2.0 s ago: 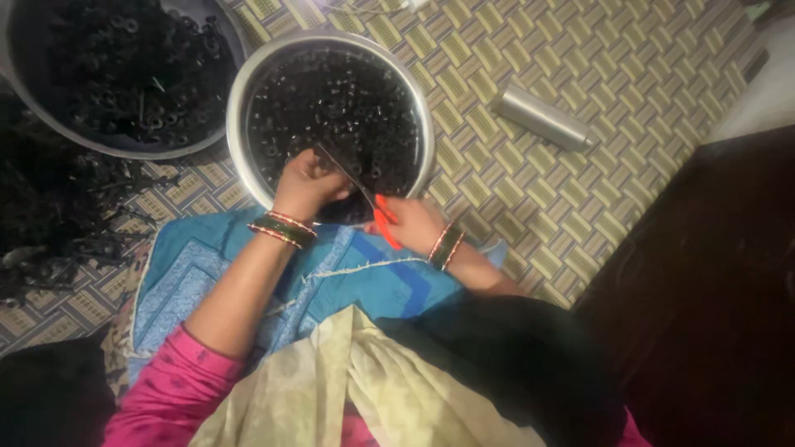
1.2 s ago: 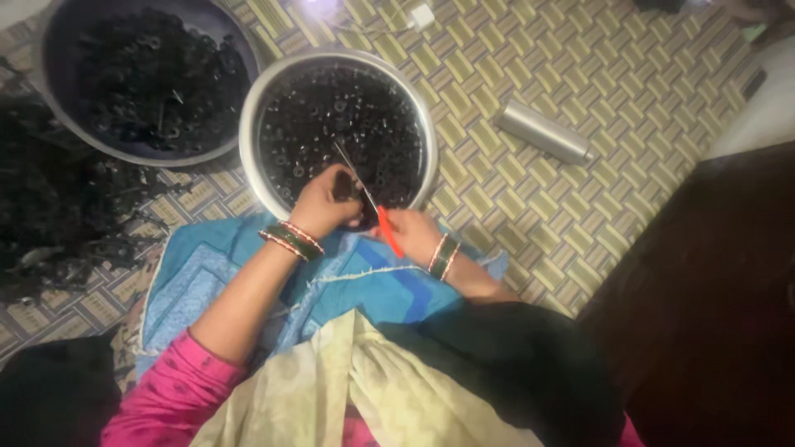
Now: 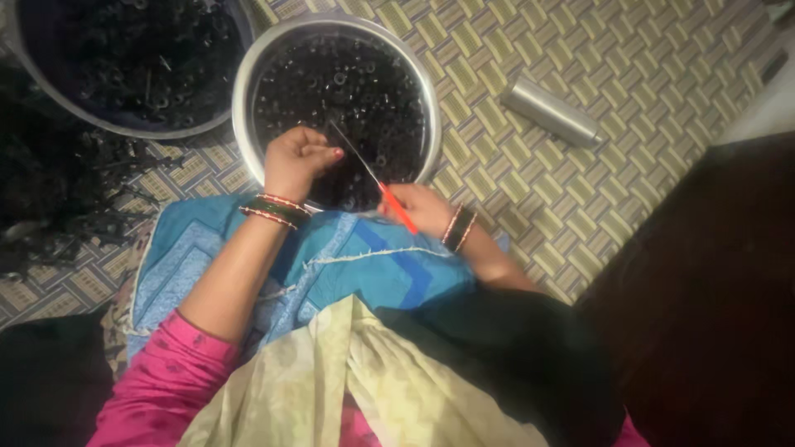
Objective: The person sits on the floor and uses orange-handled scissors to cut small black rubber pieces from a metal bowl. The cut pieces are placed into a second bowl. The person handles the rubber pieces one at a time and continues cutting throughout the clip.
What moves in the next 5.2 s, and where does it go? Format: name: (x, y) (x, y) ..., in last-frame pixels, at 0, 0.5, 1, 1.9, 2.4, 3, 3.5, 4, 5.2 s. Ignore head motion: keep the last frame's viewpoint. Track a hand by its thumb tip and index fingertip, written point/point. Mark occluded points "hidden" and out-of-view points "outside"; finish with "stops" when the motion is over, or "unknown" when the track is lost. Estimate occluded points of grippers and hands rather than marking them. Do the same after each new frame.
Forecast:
orange-handled scissors: (376, 181) (374, 194) (376, 191) (454, 159) (457, 157) (446, 162) (399, 183) (399, 181) (386, 196)
cluster of black rubber rings: (333, 142) (341, 153) (350, 166) hidden hidden hidden hidden hidden hidden
cluster of black rubber rings: hidden hidden hidden hidden hidden hidden (341, 148) (324, 140) (350, 168)
left hand: (336, 153)/(326, 145) (345, 167)/(338, 162) (350, 177)/(349, 159) (391, 203)/(411, 173) (317, 125)/(322, 108) (352, 105)/(351, 105) (343, 160)/(330, 141) (311, 149)/(321, 131) (365, 190)/(365, 171)
right hand: (385, 213)/(386, 211) (371, 221)/(391, 220) (384, 219)/(382, 218) (447, 167)/(430, 186) (443, 170)/(433, 184) (431, 181)/(424, 182) (388, 206)/(405, 211) (391, 207)/(400, 209) (384, 223)/(392, 221)

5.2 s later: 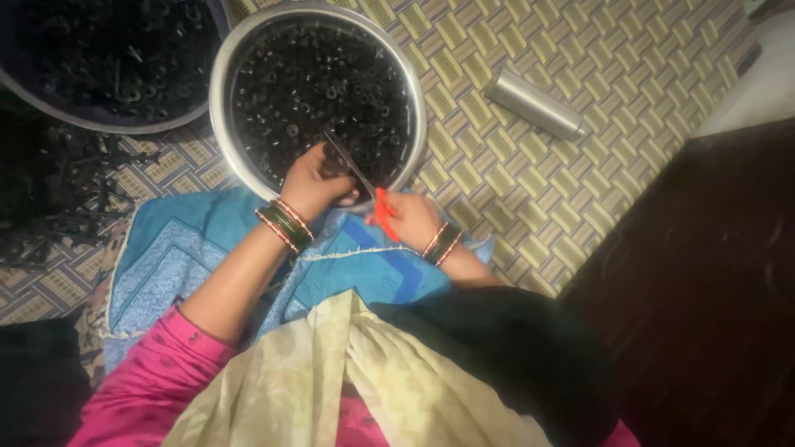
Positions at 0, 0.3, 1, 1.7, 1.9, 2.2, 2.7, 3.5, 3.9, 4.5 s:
orange-handled scissors: (370, 190) (373, 191) (370, 192) (371, 192) (372, 186) (384, 176) (416, 162) (369, 187) (366, 194) (362, 193)
cluster of black rubber rings: (333, 161) (339, 173) (343, 146) (344, 169) (347, 180) hidden hidden hidden hidden hidden
cluster of black rubber rings: hidden hidden hidden hidden hidden hidden hidden (307, 134) (321, 154) (314, 156)
left hand: (349, 184)/(348, 165) (352, 192)/(354, 175) (337, 160)/(333, 151) (346, 178)/(341, 169) (345, 186)/(343, 177) (274, 163)/(280, 163) (377, 163)/(367, 147) (321, 153)/(307, 127) (335, 170)/(323, 158) (337, 171)/(325, 156)
right hand: (368, 217)/(377, 215) (373, 211)/(375, 214) (368, 220)/(378, 216) (376, 219)/(376, 218) (376, 218)/(377, 217) (385, 206)/(380, 208) (404, 183)/(402, 189) (364, 213)/(374, 201) (356, 222)/(378, 208) (363, 217)/(370, 216)

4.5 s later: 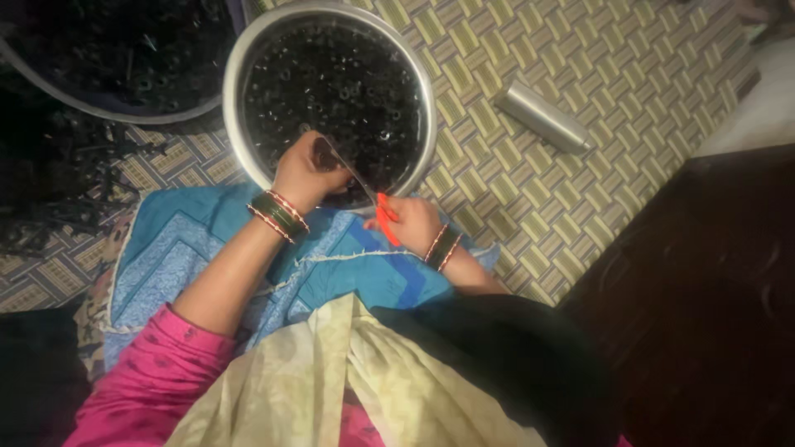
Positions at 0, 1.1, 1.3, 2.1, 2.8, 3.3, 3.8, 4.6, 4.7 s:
orange-handled scissors: (371, 195) (383, 187) (375, 196) (379, 188) (403, 174) (415, 174) (381, 181) (385, 181) (380, 188)
cluster of black rubber rings: (325, 155) (336, 144) (339, 154) (357, 169) hidden hidden hidden hidden hidden
cluster of black rubber rings: hidden hidden hidden hidden hidden hidden (329, 130) (310, 112) (308, 125)
left hand: (348, 172)/(336, 156) (338, 157)/(335, 147) (343, 163)/(336, 151) (359, 187)/(356, 160) (363, 125)/(358, 104) (334, 105)/(344, 97) (330, 136)/(333, 124) (307, 134)/(306, 110) (323, 135)/(311, 112)
right hand: (371, 219)/(378, 218) (376, 214)/(378, 211) (371, 226)/(381, 221) (380, 222)/(382, 220) (393, 202)/(391, 204) (401, 195)/(397, 199) (373, 211)/(385, 203) (377, 212)/(383, 208) (372, 216)/(382, 208)

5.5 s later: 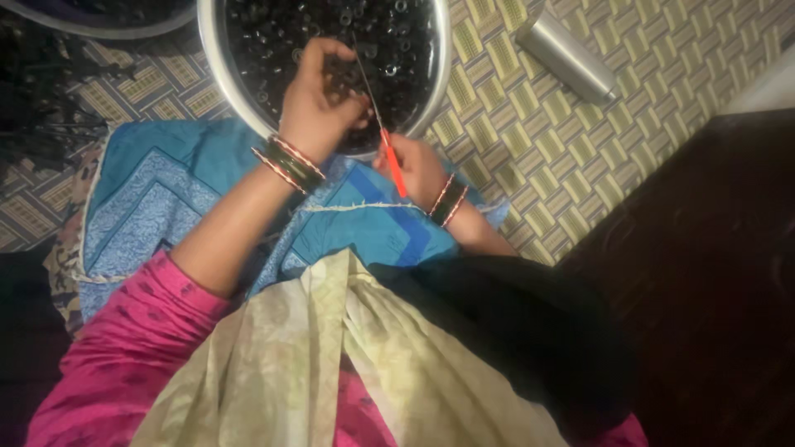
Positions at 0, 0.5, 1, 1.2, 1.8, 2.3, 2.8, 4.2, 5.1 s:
orange-handled scissors: (381, 128) (380, 131) (381, 132) (382, 132) (387, 125) (377, 136) (379, 129) (441, 115) (478, 84)
steel bowl of rubber rings: (324, 37) (324, 37) (324, 37) (324, 37) (324, 37) (324, 37) (324, 37) (324, 37) (357, 40)
purple-grey basin of rubber pieces: (106, 5) (106, 5) (106, 5) (106, 5) (106, 5) (106, 5) (106, 5) (106, 5) outside
cluster of black rubber rings: (343, 77) (343, 81) (340, 92) (348, 102) (329, 84) (346, 94) (355, 102) hidden hidden
left hand: (362, 99)/(346, 59) (357, 101)/(347, 68) (360, 111)/(346, 83) (356, 122)/(353, 95) (331, 103)/(332, 77) (350, 106)/(341, 89) (357, 119)/(354, 96) unknown
right hand: (378, 162)/(382, 160) (375, 163)/(378, 160) (372, 161)/(379, 159) (371, 162)/(389, 159) (381, 157)/(382, 157) (373, 170)/(381, 167) (375, 169)/(386, 170) (427, 141)/(416, 146) (455, 88)/(466, 85)

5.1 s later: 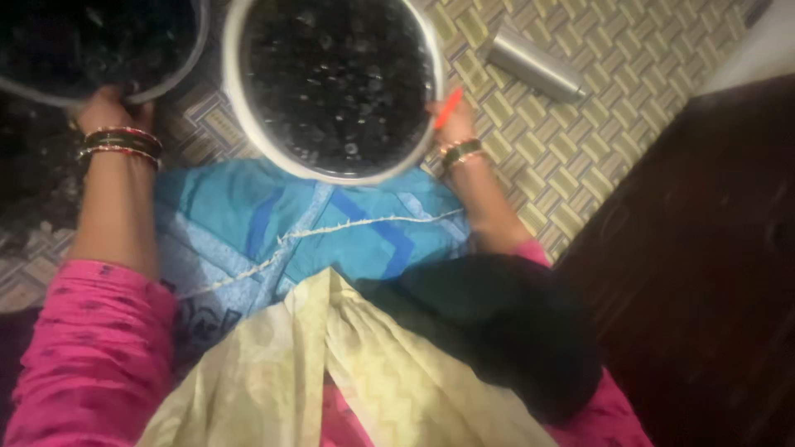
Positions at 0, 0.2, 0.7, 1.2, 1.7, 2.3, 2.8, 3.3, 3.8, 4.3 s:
orange-handled scissors: (452, 99) (519, 122) (618, 177) (653, 143) (405, 93) (386, 93) (363, 144) (365, 149) (362, 147) (369, 146)
steel bowl of rubber rings: (333, 75) (413, 76) (537, 102) (540, 98) (533, 105) stops
purple-grey basin of rubber pieces: (81, 12) (100, 14) (299, 88) (303, 94) stops
cluster of black rubber rings: hidden hidden hidden hidden (293, 71) (265, 76) (307, 92) (320, 113) (330, 126) (315, 114)
left hand: (119, 86)/(92, 81) (145, 97)/(107, 85) (259, 140)/(240, 124) (313, 115)/(328, 90) (300, 73)/(304, 70) (282, 88)/(276, 75) (322, 112)/(311, 98) (336, 130)/(329, 104) (341, 151)/(339, 124) (303, 115)/(317, 107)
right hand: (431, 106)/(440, 102) (488, 124)/(494, 120) (568, 156)/(568, 160) (616, 124)/(610, 123) (386, 118)/(396, 116) (362, 107)/(371, 112) (356, 174)/(377, 166) (359, 175)/(374, 172) (359, 174)/(369, 172) (364, 168)/(373, 172)

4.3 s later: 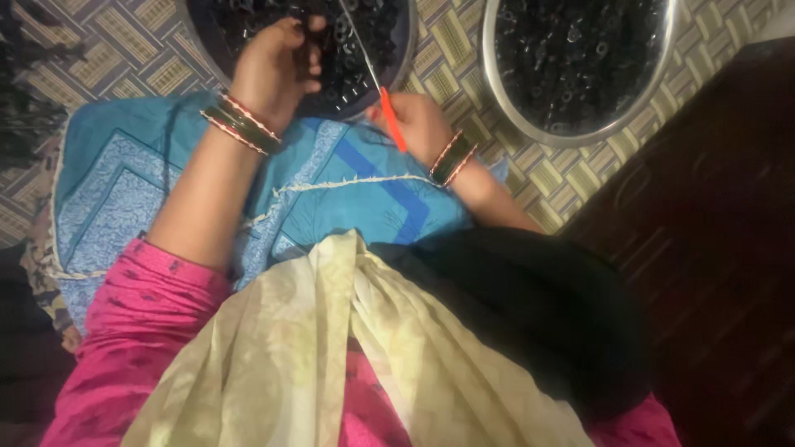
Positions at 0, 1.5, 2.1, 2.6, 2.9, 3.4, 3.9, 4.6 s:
orange-handled scissors: (378, 84) (363, 101) (373, 92) (378, 77) (380, 79) (368, 76) (356, 78) (356, 85)
cluster of black rubber rings: (313, 40) (319, 49) (346, 66) hidden hidden hidden hidden hidden
cluster of black rubber rings: hidden hidden hidden hidden hidden outside (301, 20) (305, 40)
left hand: (297, 40)/(315, 31) (327, 61)/(315, 45) (343, 88)/(342, 51) unknown
right hand: (371, 113)/(380, 117) (361, 135)/(385, 133) (373, 124)/(378, 125) (380, 113)/(374, 119) (381, 117)/(375, 119) (369, 120)/(367, 114) (356, 115)/(371, 108) (362, 120)/(362, 116)

